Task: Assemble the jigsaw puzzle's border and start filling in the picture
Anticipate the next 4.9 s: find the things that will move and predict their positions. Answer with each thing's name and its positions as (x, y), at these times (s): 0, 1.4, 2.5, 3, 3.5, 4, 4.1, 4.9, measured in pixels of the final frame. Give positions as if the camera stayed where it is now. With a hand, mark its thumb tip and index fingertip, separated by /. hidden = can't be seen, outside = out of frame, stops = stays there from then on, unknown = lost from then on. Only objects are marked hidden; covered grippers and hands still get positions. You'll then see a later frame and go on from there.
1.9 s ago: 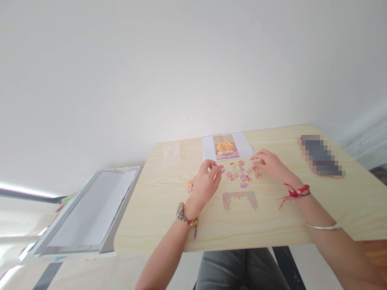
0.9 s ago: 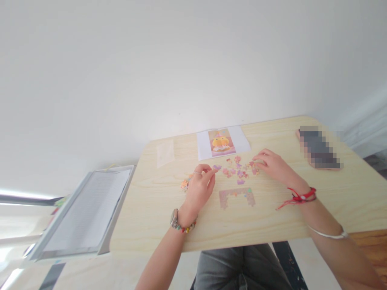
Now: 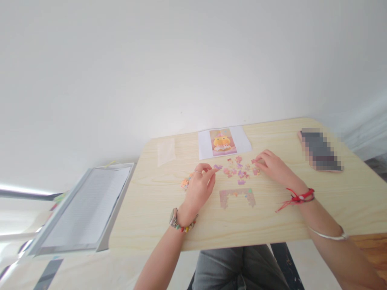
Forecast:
right hand: (257, 163)/(255, 164) (256, 169)/(257, 170) (258, 163)/(256, 165) (256, 164)/(256, 171) (256, 165)/(255, 170) (256, 163)/(253, 165) (257, 163)/(253, 165) (258, 175)/(255, 172)

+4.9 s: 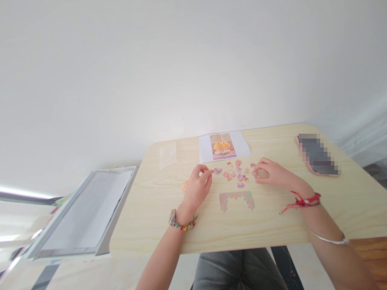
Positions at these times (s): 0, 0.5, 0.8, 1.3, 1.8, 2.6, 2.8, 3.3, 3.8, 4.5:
small pink puzzle piece: hidden hidden hidden hidden (255, 175) (255, 175) (254, 174) (254, 177) (252, 210) (252, 209)
right hand: (257, 179)/(255, 176) (256, 181)/(256, 180) (256, 177)/(257, 180) (258, 179)/(258, 182) (263, 172)/(262, 173) (258, 177)/(258, 179) (258, 176)/(258, 178) (257, 179)/(257, 182) (258, 213)/(255, 215) (258, 212)/(254, 214)

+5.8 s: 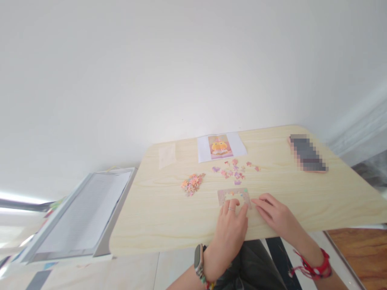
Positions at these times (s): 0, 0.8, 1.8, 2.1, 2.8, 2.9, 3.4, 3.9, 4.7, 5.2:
small mauve puzzle piece: hidden (244, 171) (228, 217) (228, 217) (224, 207) stops
small pink-orange puzzle piece: (258, 168) (258, 168) (258, 168) (258, 168) (258, 168) (258, 168) (258, 168) (258, 168) (258, 168) (257, 190)
left hand: (241, 217)/(248, 208) (207, 219)/(210, 209) (218, 220)/(222, 213) (224, 220)/(228, 218) (220, 210)/(223, 207) (219, 211)/(223, 207) (220, 210)/(224, 210) (218, 211)/(222, 206) (207, 207)/(211, 203) (207, 207)/(212, 203)
right hand: (259, 207)/(251, 203) (245, 171)/(248, 172) (235, 216)/(232, 211) (234, 217)/(233, 220) (228, 207)/(228, 209) (228, 207)/(228, 210) (231, 210)/(229, 213) (256, 198)/(251, 194) (259, 169)/(259, 168) (258, 192)/(260, 193)

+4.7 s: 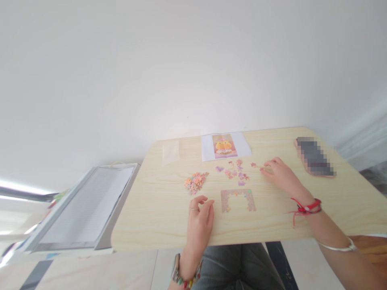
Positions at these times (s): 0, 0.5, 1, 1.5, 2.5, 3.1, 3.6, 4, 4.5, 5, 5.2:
small pink-orange puzzle piece: (262, 169) (261, 192) (253, 216) (235, 219) (226, 216) stops
small rose puzzle piece: hidden hidden hidden hidden hidden hidden hidden hidden hidden (241, 162) (251, 179)
left hand: (209, 207)/(214, 203) (210, 207)/(214, 203) (238, 221)/(244, 217) (215, 216)/(220, 210) (219, 219)/(226, 215) (219, 216)/(225, 213) (221, 213)/(222, 202) (221, 212)/(222, 203) (214, 208)/(217, 197) (211, 212)/(213, 201) (215, 213)/(219, 202)
right hand: (263, 170)/(264, 169) (262, 194)/(263, 195) (255, 217)/(256, 219) (234, 220)/(234, 222) (228, 216)/(229, 218) (230, 219)/(225, 214) (258, 204)/(253, 196) (256, 201)/(250, 195) (260, 171)/(254, 166) (244, 163)/(243, 165) (254, 179)/(253, 180)

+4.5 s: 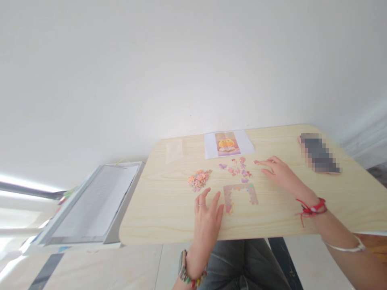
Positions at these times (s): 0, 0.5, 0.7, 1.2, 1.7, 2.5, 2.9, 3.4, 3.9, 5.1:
small rose puzzle piece: hidden (244, 160) (254, 176) (255, 205) (256, 206) stops
small reddish-pink puzzle piece: (256, 162) (256, 162) (256, 162) (256, 162) (256, 162) (256, 162) (256, 162) (254, 184) (243, 208) (239, 218)
left hand: (217, 204)/(220, 194) (214, 208)/(216, 197) (219, 208)/(222, 198) (245, 218)/(251, 208) (250, 217)/(256, 206) (250, 216)/(255, 205) (233, 213)/(239, 203) (212, 217)/(216, 208) (217, 217)/(222, 208) (225, 223)/(231, 218)
right hand: (263, 168)/(257, 163) (247, 160)/(246, 162) (257, 176)/(256, 177) (257, 206)/(258, 209) (259, 207)/(257, 210) (267, 206)/(257, 200) (261, 167)/(257, 163) (257, 186)/(257, 186) (244, 208)/(246, 212) (240, 217)/(241, 220)

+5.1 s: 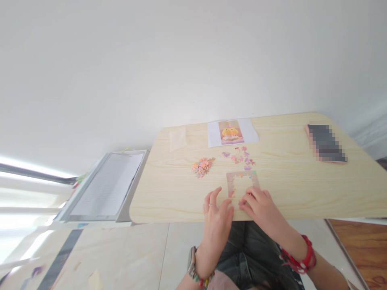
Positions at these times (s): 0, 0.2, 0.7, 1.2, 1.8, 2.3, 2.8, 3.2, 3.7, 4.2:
small reddish-pink puzzle piece: (241, 202) (239, 202) (241, 202) (245, 204) (252, 201) (249, 196) (258, 155) stops
small pink puzzle piece: hidden hidden hidden hidden hidden hidden hidden (250, 162) (263, 172) (231, 198)
left hand: (227, 206)/(232, 202) (229, 208)/(234, 204) (236, 205)/(239, 203) (239, 204)/(240, 203) (246, 202)/(247, 200) (241, 201)/(241, 193) (219, 190)/(218, 181) (218, 191)/(218, 182) (219, 197)/(220, 190) (222, 204)/(230, 199)
right hand: (241, 201)/(242, 205) (243, 203)/(241, 204) (246, 204)/(243, 205) (254, 209)/(250, 207) (257, 205)/(253, 203) (256, 195)/(253, 197) (258, 157)/(264, 160) (254, 163)/(253, 163) (267, 172)/(268, 177) (236, 198)/(236, 202)

